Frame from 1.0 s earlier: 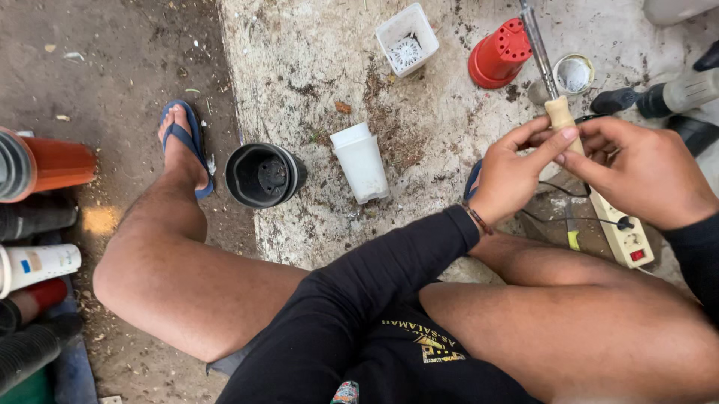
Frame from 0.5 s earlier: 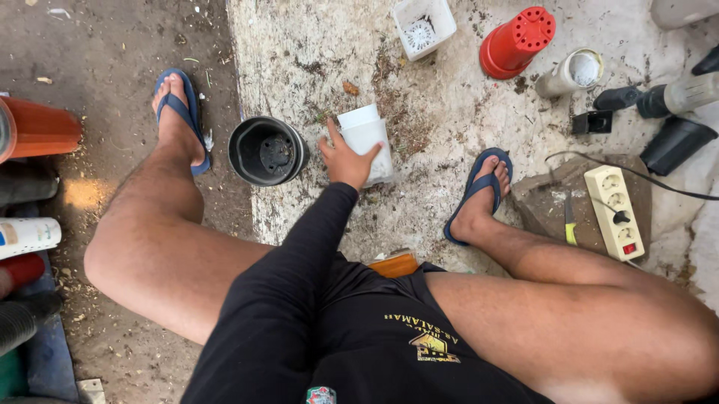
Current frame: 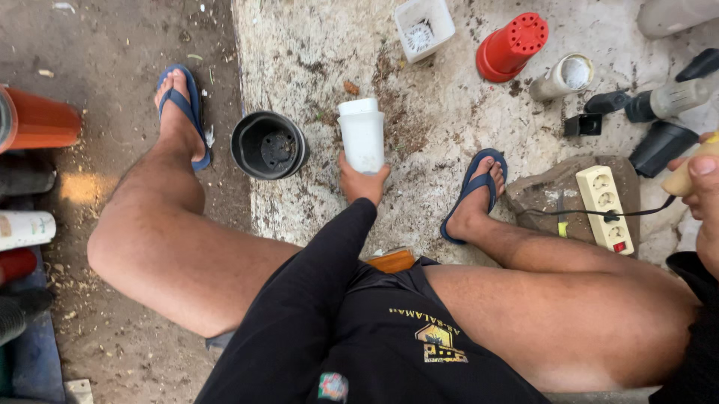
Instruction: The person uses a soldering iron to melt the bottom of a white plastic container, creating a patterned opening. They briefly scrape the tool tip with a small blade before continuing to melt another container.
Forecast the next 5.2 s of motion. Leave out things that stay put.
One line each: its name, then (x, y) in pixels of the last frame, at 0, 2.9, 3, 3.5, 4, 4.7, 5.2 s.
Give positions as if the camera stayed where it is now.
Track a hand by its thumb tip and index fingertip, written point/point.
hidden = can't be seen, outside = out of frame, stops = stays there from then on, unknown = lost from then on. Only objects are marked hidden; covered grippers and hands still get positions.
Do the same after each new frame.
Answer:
soldering iron with wooden handle: (692, 168) hidden hidden (664, 93) (652, 96) (559, 89) (628, 59)
stack of small white square pots: (362, 137) (383, 213) stops
large translucent square plastic container: hidden (290, 63) (296, 48) (375, 58) (468, 140) (510, 175) (525, 172)
left hand: (388, 166)/(341, 149) (272, 40)/(235, 30) (262, 38)/(240, 33) (344, 95)/(387, 86) (418, 143)/(479, 134) (450, 160)/(513, 150) (526, 228)/(469, 131)
right hand: (703, 158)/(696, 146) (714, 121)/outside (716, 125)/outside (656, 165)/(685, 114) (668, 169)/(661, 130) (548, 156)/(578, 112) (620, 158)/(659, 112)

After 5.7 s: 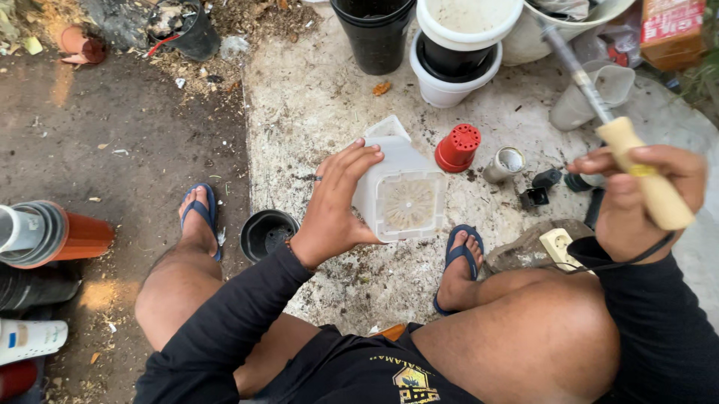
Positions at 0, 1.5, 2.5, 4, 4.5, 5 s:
soldering iron with wooden handle: (615, 129) (516, 208) (503, 209) (497, 230) (486, 230) (491, 230)
large translucent square plastic container: (395, 189) (335, 170) (338, 174) (348, 176) stops
left hand: (399, 238)/(377, 157) (373, 212)/(322, 153) (376, 214)/(335, 162) (385, 216)/(346, 156) (385, 221)/(347, 157) (382, 223)/(345, 159)
right hand: (619, 174)/(635, 155) (558, 219)/(540, 197) (536, 227)/(524, 200) (535, 245)/(517, 219) (520, 250)/(504, 222) (531, 249)/(514, 220)

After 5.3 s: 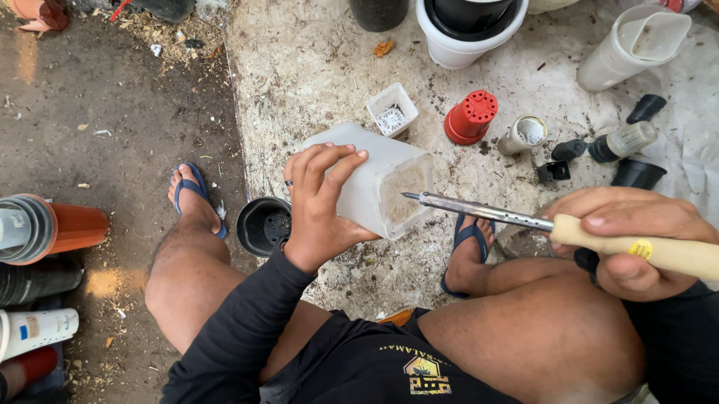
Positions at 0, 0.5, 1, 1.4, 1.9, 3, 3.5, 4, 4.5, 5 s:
soldering iron with wooden handle: (561, 229) (544, 230) (583, 216) (560, 242) (532, 243) (535, 241) (534, 240) (533, 241) (529, 241) (525, 241)
right hand: (622, 263)/(595, 219) (601, 266)/(583, 222) (645, 248)/(622, 208) (622, 276)/(593, 233) (583, 275)/(565, 237) (582, 270)/(565, 234) (583, 270)/(565, 234) (580, 270)/(562, 234) (569, 270)/(558, 234) (562, 267)/(555, 230)

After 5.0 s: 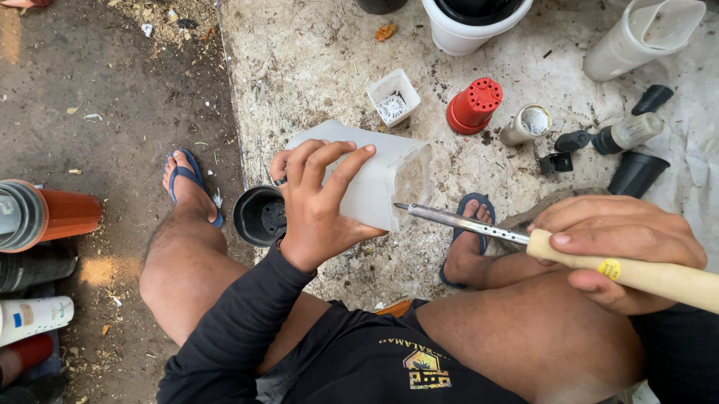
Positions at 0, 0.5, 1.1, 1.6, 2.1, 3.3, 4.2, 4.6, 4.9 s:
soldering iron with wooden handle: (537, 244) (535, 242) (533, 240) (528, 242) (549, 242) (561, 231) (556, 234) (550, 231) (545, 230)
left hand: (390, 220)/(369, 152) (391, 220)/(368, 153) (391, 223)/(370, 156) (392, 224)/(369, 155) (390, 222)/(368, 155) (390, 228)/(350, 154) (392, 235)/(351, 164) stops
right hand: (576, 273)/(570, 234) (573, 272)/(563, 231) (570, 269)/(563, 230) (566, 272)/(558, 232) (605, 274)/(588, 237) (599, 262)/(594, 224) (583, 261)/(586, 226) (574, 260)/(580, 225) (570, 258)/(579, 226)

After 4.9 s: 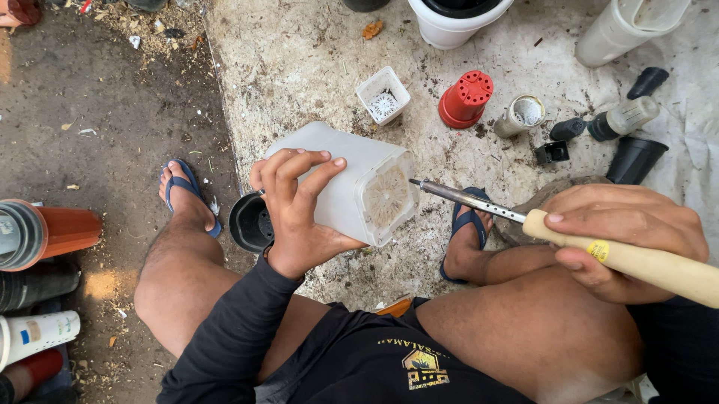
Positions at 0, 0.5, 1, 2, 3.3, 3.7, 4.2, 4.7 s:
soldering iron with wooden handle: (532, 222) (529, 221) (524, 219) (584, 214) (548, 220) (544, 222) stops
left hand: (382, 230)/(340, 167) (384, 227)/(342, 166) (383, 227)/(342, 165) (387, 231)/(344, 162) (391, 239)/(354, 169) (390, 246)/(355, 171) (390, 245)/(358, 173) (389, 239)/(357, 174)
right hand: (558, 249)/(565, 217) (552, 245)/(560, 216) (547, 245)/(555, 213) (643, 244)/(626, 200) (598, 258)/(582, 210) (586, 259)/(578, 212) (581, 257)/(574, 212) (575, 257)/(577, 215)

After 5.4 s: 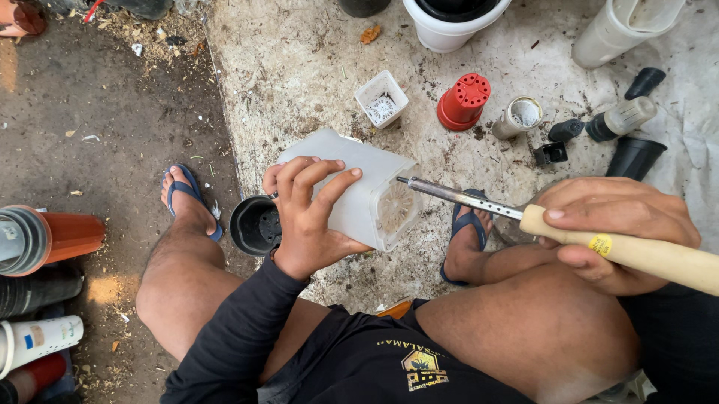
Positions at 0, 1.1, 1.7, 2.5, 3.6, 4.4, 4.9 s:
soldering iron with wooden handle: (530, 219) (518, 215) (541, 233) (520, 236) (512, 233) stops
left hand: (389, 239)/(356, 176) (390, 237)/(356, 176) (376, 219)/(329, 153) (378, 219)/(328, 151) (386, 223)/(328, 151) stops
right hand: (569, 253)/(566, 214) (547, 250)/(548, 208) (597, 260)/(582, 222) (562, 262)/(554, 228) (552, 258)/(542, 227) (545, 262)/(541, 228) (545, 260)/(541, 229)

